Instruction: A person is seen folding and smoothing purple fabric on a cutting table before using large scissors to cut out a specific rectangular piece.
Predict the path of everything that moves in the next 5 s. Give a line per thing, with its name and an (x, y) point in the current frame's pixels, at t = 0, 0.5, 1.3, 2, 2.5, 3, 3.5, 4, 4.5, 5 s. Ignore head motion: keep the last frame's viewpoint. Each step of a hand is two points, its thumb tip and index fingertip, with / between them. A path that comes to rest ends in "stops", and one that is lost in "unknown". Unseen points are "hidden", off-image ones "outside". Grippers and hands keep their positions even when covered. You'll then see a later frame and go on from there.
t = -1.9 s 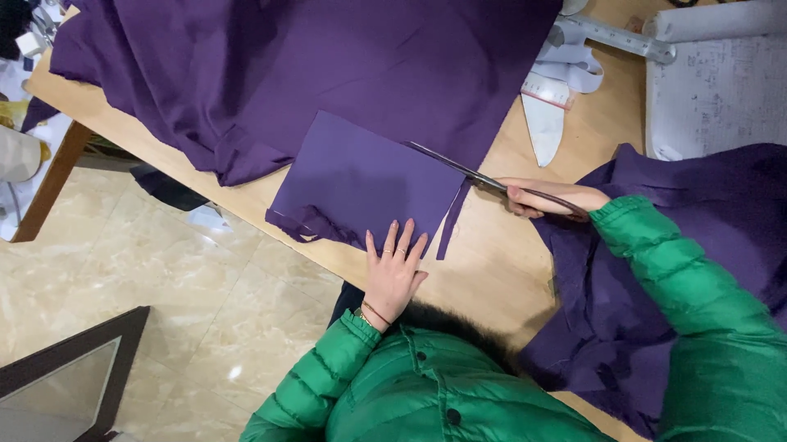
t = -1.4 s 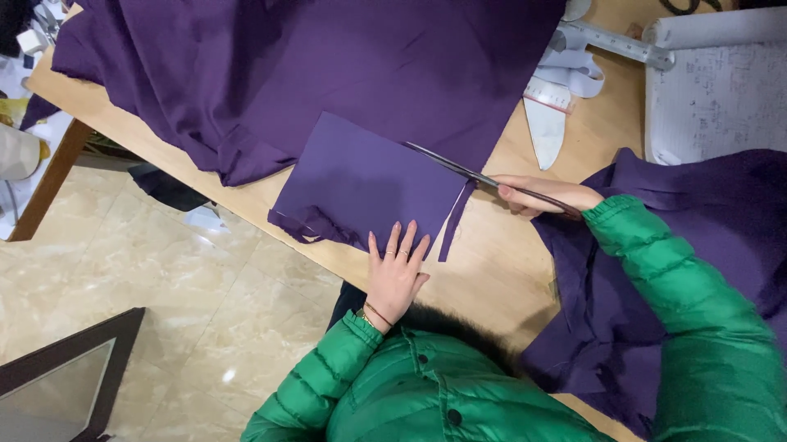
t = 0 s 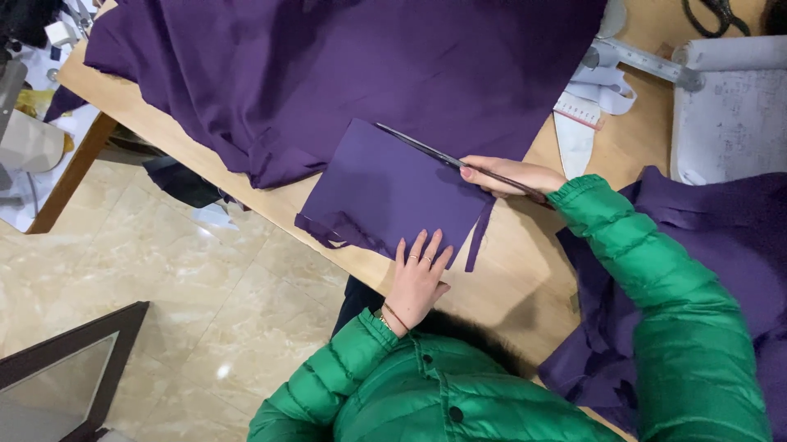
large tailor's scissors with red-brown handles: (457, 163) (442, 154) (434, 149) (438, 183) (331, 228) (325, 202) (313, 191) (313, 192) (328, 234) (511, 289)
large dark purple fabric sheet: (354, 66) (354, 66) (354, 66) (354, 66) (339, 41) (335, 41) (329, 40) (328, 40) (315, 36) (320, 46)
crumpled purple fabric scrap: (338, 231) (338, 231) (338, 231) (338, 231) (338, 231) (338, 231) (338, 231) (338, 231) (338, 231) (359, 248)
left hand: (445, 289)/(451, 249) (441, 291)/(446, 252) (438, 293)/(443, 254) (328, 202)/(327, 172) (281, 144)/(283, 139) (281, 149)/(284, 145) (277, 149)/(282, 146) (276, 147)/(280, 145) (273, 152)/(272, 127) (356, 259)/(372, 230)
right hand: (461, 168)/(466, 182) (445, 158)/(445, 170) (435, 156)/(433, 158) (464, 176)/(442, 202) (374, 225)/(327, 245) (350, 203)/(326, 194) (337, 190)/(313, 183) (341, 191)/(312, 181) (349, 242)/(333, 233) (483, 282)/(515, 287)

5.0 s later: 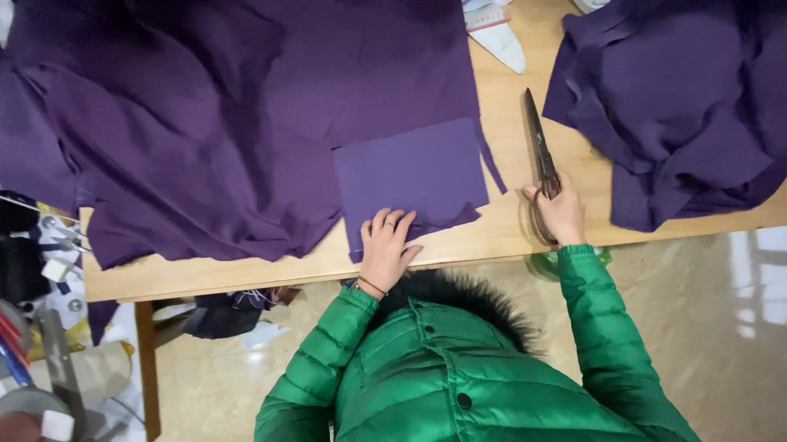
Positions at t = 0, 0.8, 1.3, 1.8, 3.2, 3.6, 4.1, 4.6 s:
large tailor's scissors with red-brown handles: (547, 172) (548, 150) stops
thin purple fabric strip: (491, 160) (491, 160) (524, 131) hidden hidden hidden hidden hidden
crumpled purple fabric scrap: (418, 228) (444, 227) (444, 227) (334, 287) (197, 323) hidden hidden hidden
left hand: (417, 248)/(412, 215) (420, 238)/(420, 235) (433, 238)/(432, 236) (359, 266)/(349, 257) (225, 303)/(204, 310) (316, 243)/(308, 234) (361, 225)/(352, 215) (325, 222)/(326, 217)
right hand: (522, 186)/(547, 172) (503, 169)/(513, 146) (519, 140)/(522, 138) (373, 257)/(359, 238) (362, 241)/(359, 228) (392, 230)/(388, 214) (440, 211)/(437, 192) (433, 212)/(432, 196)

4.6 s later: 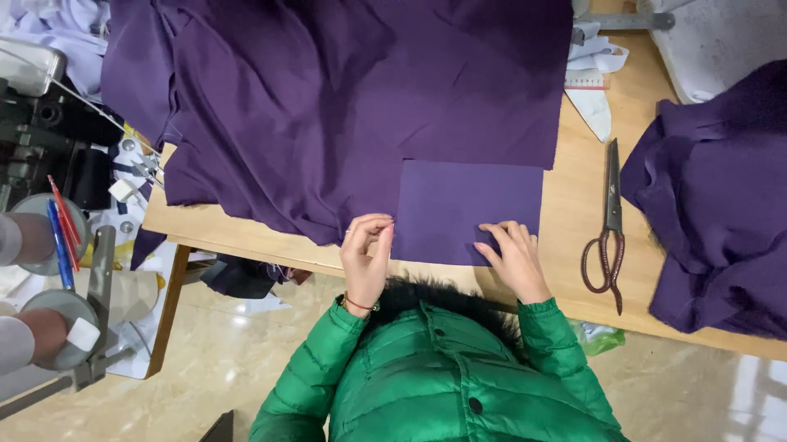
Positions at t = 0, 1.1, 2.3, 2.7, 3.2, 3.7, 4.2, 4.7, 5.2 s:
large dark purple fabric sheet: (369, 98) (369, 98) (369, 98) (368, 89) (351, 71) (357, 96) (338, 125) (339, 118) (349, 170)
left hand: (388, 228)/(391, 224) (359, 178)/(355, 182) (341, 216)/(333, 202) (290, 222)/(272, 220) (259, 184)/(300, 179) (128, 167)/(150, 147) (132, 240)/(143, 206) (147, 282)/(173, 236) (34, 381)/(47, 332)
right hand: (479, 246)/(482, 230) (474, 247)/(479, 230) (440, 241)/(444, 224) (365, 212)/(352, 202) (379, 158)/(355, 138) (428, 161)/(414, 142) (426, 203)/(436, 153) (382, 186)/(363, 150) (544, 195)/(519, 182)

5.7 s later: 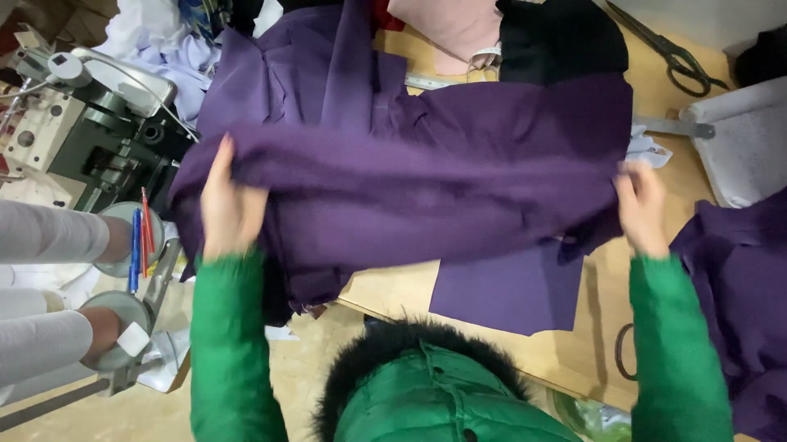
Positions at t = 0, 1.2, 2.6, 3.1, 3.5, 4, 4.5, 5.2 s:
large dark purple fabric sheet: (424, 184) (416, 167) (409, 279) (524, 289) (597, 308) (571, 321) (645, 112) (645, 112)
lighter purple rectangular template fabric: (507, 289) (507, 289) (507, 289) (507, 289) (507, 289) (507, 289) (507, 289) (524, 278)
left hand: (229, 143)/(239, 127) (457, 214)/(459, 185) (404, 248)/(410, 232) (448, 271)/(461, 259) (508, 271)/(514, 249) (527, 309)/(536, 307) (447, 293)/(436, 280) (446, 292)/(444, 275)
right hand: (621, 176)/(617, 168) (489, 191)/(485, 163) (571, 280)/(571, 250) (604, 288)/(577, 276) (597, 337)/(576, 312) (569, 320)/(559, 312) (651, 169)/(657, 159) (454, 297)/(458, 291)

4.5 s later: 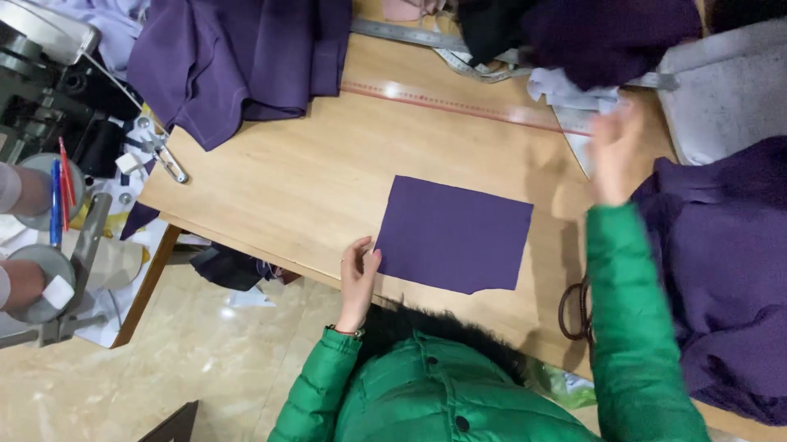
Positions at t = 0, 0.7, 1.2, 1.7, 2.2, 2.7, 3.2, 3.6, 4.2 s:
lighter purple rectangular template fabric: (455, 236) (434, 227) (447, 229) (455, 232) (467, 232) (573, 159) (518, 118) stops
dark purple rectangular fabric piece: hidden hidden (392, 254) (399, 252) (410, 247) (421, 212) (390, 201) (379, 199) (354, 186)
left hand: (380, 249)/(372, 236) (382, 249)/(385, 233) (365, 230)/(372, 225) (384, 238)/(389, 238) (391, 249)/(392, 247) (353, 212)/(351, 216) (321, 208)/(322, 207) (313, 200)/(313, 198) (346, 214)/(311, 183)
right hand: (601, 118)/(611, 109) (396, 255)/(400, 249) (434, 237)/(429, 240) (444, 236)/(439, 242) (472, 227)/(462, 224) (663, 116)/(652, 106) (436, 154)/(440, 141) (413, 185)/(418, 164) (336, 168)/(354, 133)

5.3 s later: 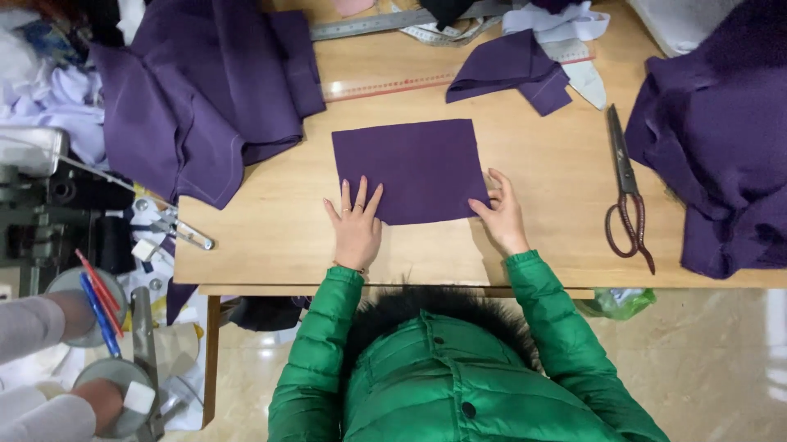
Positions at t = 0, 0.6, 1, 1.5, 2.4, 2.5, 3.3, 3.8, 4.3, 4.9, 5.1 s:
small tapered purple fabric piece: (178, 297) (178, 297) (178, 297) (178, 297) (184, 291) (176, 289) (333, 263) (451, 224) (447, 211) stops
left hand: (372, 220)/(382, 187) (392, 235)/(395, 217) (391, 231)/(387, 216) (341, 271)/(340, 263) (209, 284)/(182, 274) (202, 279)/(183, 270) (325, 251)/(327, 243) (412, 230)/(416, 222) (406, 214)/(417, 207) (417, 227)/(407, 219) (417, 226)/(408, 222)
right hand: (475, 201)/(496, 171) (426, 242)/(422, 225) (416, 261)/(410, 245) (387, 296)/(373, 286) (334, 294)/(328, 285) (332, 293)/(327, 285) (359, 248)/(350, 222) (473, 213)/(474, 205) (480, 204)/(468, 199) (474, 202)/(476, 192) (474, 202)/(475, 192)

